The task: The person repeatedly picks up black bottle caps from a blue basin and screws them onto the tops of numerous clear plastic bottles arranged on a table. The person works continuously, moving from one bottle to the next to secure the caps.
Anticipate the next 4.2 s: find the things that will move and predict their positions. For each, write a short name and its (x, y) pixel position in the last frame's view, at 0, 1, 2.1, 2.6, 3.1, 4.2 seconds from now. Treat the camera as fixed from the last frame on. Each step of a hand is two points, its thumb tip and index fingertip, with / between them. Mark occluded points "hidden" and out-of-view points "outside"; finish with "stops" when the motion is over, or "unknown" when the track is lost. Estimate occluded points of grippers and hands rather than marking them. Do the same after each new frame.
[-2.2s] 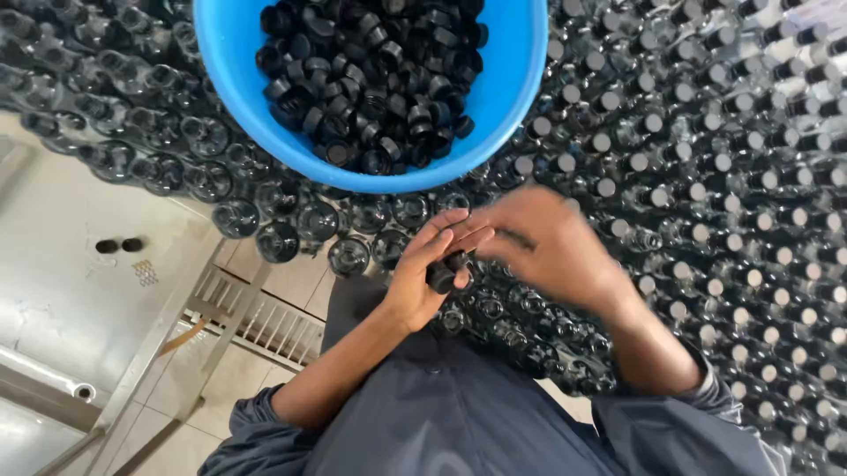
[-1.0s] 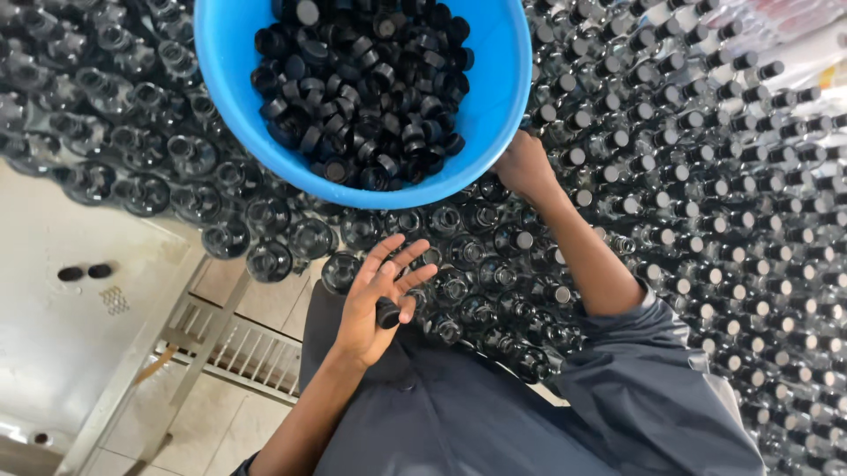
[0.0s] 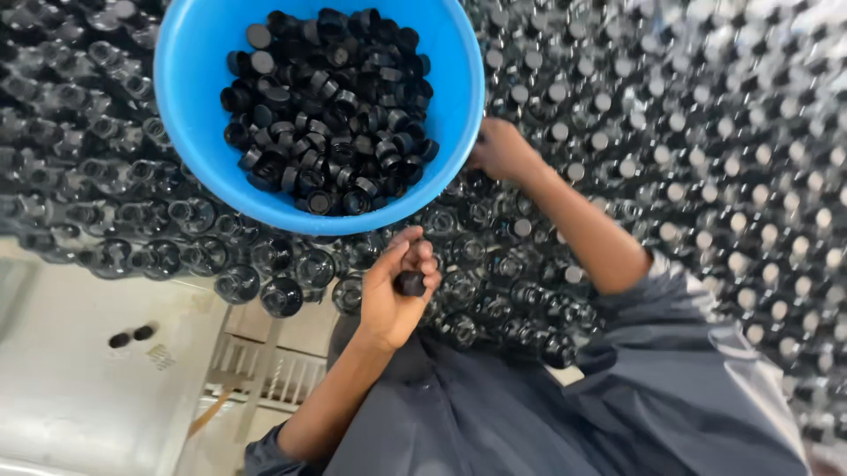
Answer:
blue basin of caps: (319, 93) (319, 93) (319, 93) (319, 93) (319, 93) (361, 80)
black bottle cap: (410, 283) (398, 309) (375, 287) (384, 276) hidden hidden
left hand: (406, 245)/(418, 232) (398, 288)/(394, 248) (385, 265)/(409, 250) (339, 243)/(394, 249) (288, 266)/(329, 255) (224, 108)/(196, 119)
right hand: (461, 148)/(461, 146) (469, 191)/(481, 179) (463, 176)/(459, 161) (390, 279)/(387, 255) (457, 218)/(453, 232) (440, 200)/(446, 204)

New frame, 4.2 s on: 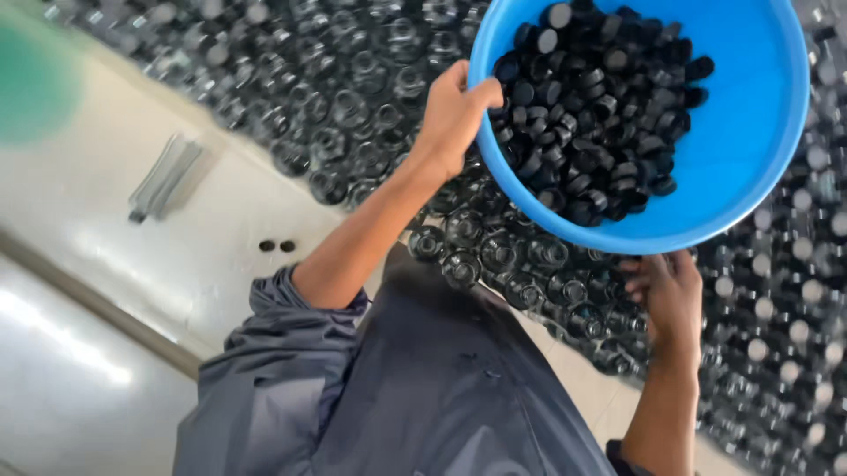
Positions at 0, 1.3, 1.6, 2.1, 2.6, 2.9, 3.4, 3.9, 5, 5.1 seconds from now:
blue basin of caps: (638, 103) hidden outside stops
handful of black bottle caps: hidden hidden hidden hidden (294, 6) (526, 258) (516, 279) (514, 250) (533, 246) (528, 262)
black bottle cap: hidden hidden hidden hidden hidden (566, 271) (647, 278) (640, 285) (672, 282) (673, 285)
right hand: (650, 242)/(644, 244) (576, 320)/(575, 320) (536, 327)/(535, 322) (562, 333)/(560, 328) (568, 266)/(565, 257) (554, 275)/(565, 249) (631, 282)/(650, 266) (664, 278)/(648, 274) (665, 267)/(683, 268) (625, 273)/(627, 264)

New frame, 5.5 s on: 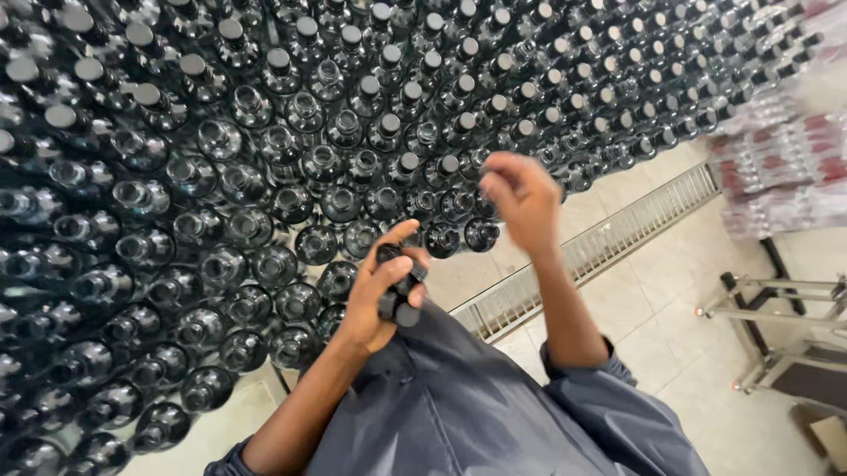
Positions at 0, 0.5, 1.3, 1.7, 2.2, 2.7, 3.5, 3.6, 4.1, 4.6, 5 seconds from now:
handful of black bottle caps: (400, 284) (375, 270) (366, 266) (369, 256) (376, 260) (458, 269) (500, 293) (498, 289) (510, 282) (515, 281) (497, 319)
black bottle cap: hidden hidden hidden hidden hidden (478, 248) (569, 191) (560, 194) (530, 214) (539, 197) (539, 197)
left hand: (407, 260)/(412, 226) (373, 246)/(375, 219) (358, 246)/(355, 223) (364, 236)/(359, 214) (369, 240)/(365, 218) (459, 240)/(462, 223) (512, 273)/(518, 262) (512, 267)/(516, 257) (518, 263)/(520, 245) (534, 268)/(531, 252) (519, 299)/(520, 281)
right hand: (484, 177)/(489, 164) (485, 164)/(485, 145) (491, 161)/(482, 154) (487, 163)/(481, 156) (483, 176)/(476, 167) (476, 263)/(461, 226) (562, 199)/(576, 172) (570, 187)/(551, 188) (521, 212)/(515, 205) (533, 252)/(536, 225) (596, 192)/(581, 182)

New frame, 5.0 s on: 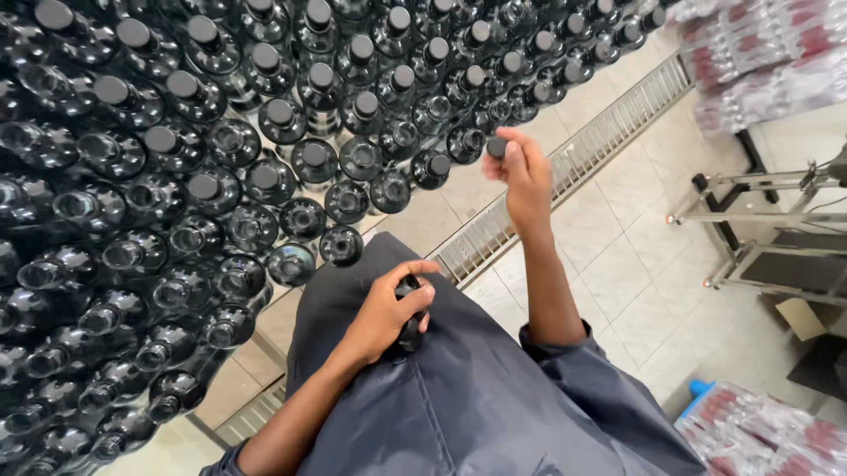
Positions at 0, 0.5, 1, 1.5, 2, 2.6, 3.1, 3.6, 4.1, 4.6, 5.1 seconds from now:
handful of black bottle caps: (410, 315) (395, 310) (407, 299) (403, 312) (399, 327) (442, 275) (483, 273) (494, 283) (465, 276) (433, 248) (426, 224)
black bottle cap: (496, 147) (485, 140) (465, 144) (470, 135) (477, 129) (479, 139) stops
black bottle cap: hidden hidden hidden hidden hidden (458, 252) (524, 189) (508, 106) (502, 112) (500, 115) (508, 105)
left hand: (432, 290)/(435, 266) (416, 284)/(421, 261) (428, 273)/(433, 252) (426, 286)/(431, 263) (421, 300)/(426, 274) (439, 226)/(447, 228) (505, 236)/(503, 234) (525, 276)/(522, 266) (492, 267)/(490, 264) (434, 209)/(438, 213) (427, 197)/(431, 203)
right hand: (514, 146)/(499, 134) (502, 132)/(487, 126) (471, 133)/(464, 128) (473, 123)/(465, 120) (479, 117)/(472, 115) (448, 262)/(451, 236) (524, 180)/(520, 190) (513, 90)/(497, 102) (502, 106)/(492, 110) (508, 101)/(497, 102) (453, 247)/(446, 220)

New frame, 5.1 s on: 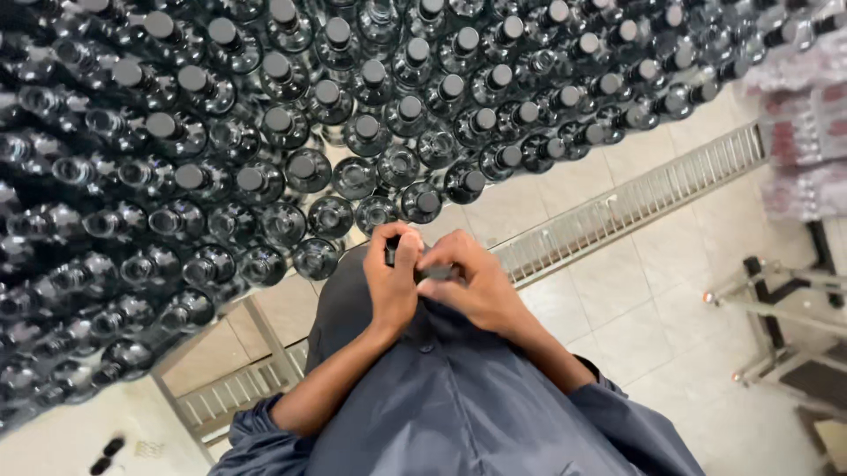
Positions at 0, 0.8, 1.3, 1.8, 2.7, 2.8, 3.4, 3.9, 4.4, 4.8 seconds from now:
handful of black bottle caps: (401, 258) (391, 290) (367, 285) (368, 278) (322, 327) (316, 327) (304, 320) (307, 318) (321, 311) (311, 341)
black bottle cap: (434, 272) (455, 135) (459, 133) (466, 139) (439, 144) (439, 143) (435, 158) (417, 160) (406, 160) (394, 161)
left hand: (407, 232)/(411, 237) (375, 257)/(383, 259) (359, 249)/(369, 251) (376, 234)/(383, 240) (343, 303)/(355, 228) (336, 301)/(348, 230) (319, 285)/(334, 230) (323, 280)/(341, 236) (295, 257)/(355, 236) (300, 301)/(331, 241)
right hand: (418, 289)/(419, 259) (443, 153)/(459, 142) (447, 128)/(447, 127) (456, 128)/(458, 136) (434, 153)/(427, 130) (434, 161)/(424, 134) (399, 158)/(429, 147) (402, 157)/(408, 151) (360, 201)/(368, 179) (323, 279)/(298, 262)

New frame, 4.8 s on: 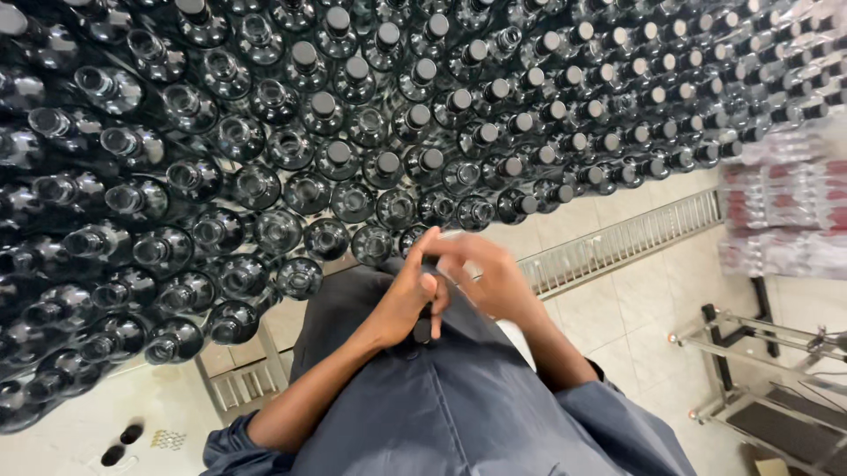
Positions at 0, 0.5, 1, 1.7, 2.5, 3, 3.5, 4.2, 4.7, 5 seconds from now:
handful of black bottle caps: (423, 319) (403, 327) (404, 321) (413, 318) (433, 312) (458, 309) (457, 305) (453, 299) (411, 289) (365, 307)
black bottle cap: hidden hidden hidden hidden (448, 308) (491, 213) (493, 209) (495, 209) (495, 209) hidden
black bottle cap: hidden hidden hidden hidden hidden hidden hidden hidden (444, 240) (429, 249)
left hand: (431, 277)/(438, 231) (408, 271)/(415, 238) (415, 268)/(423, 239) (434, 269)/(441, 241) (427, 256)/(449, 272) (475, 272)/(481, 282) (463, 274)/(469, 281) (441, 280)/(447, 273) (413, 272)/(419, 268) (368, 268)/(377, 280)
right hand: (442, 261)/(426, 243) (486, 173)/(469, 163) (470, 165)/(472, 158) (466, 163)/(469, 169) (438, 318)/(436, 294) (475, 224)/(493, 204) (491, 203)/(481, 196) (483, 272)/(487, 233) (445, 243)/(441, 223) (431, 250)/(423, 232)

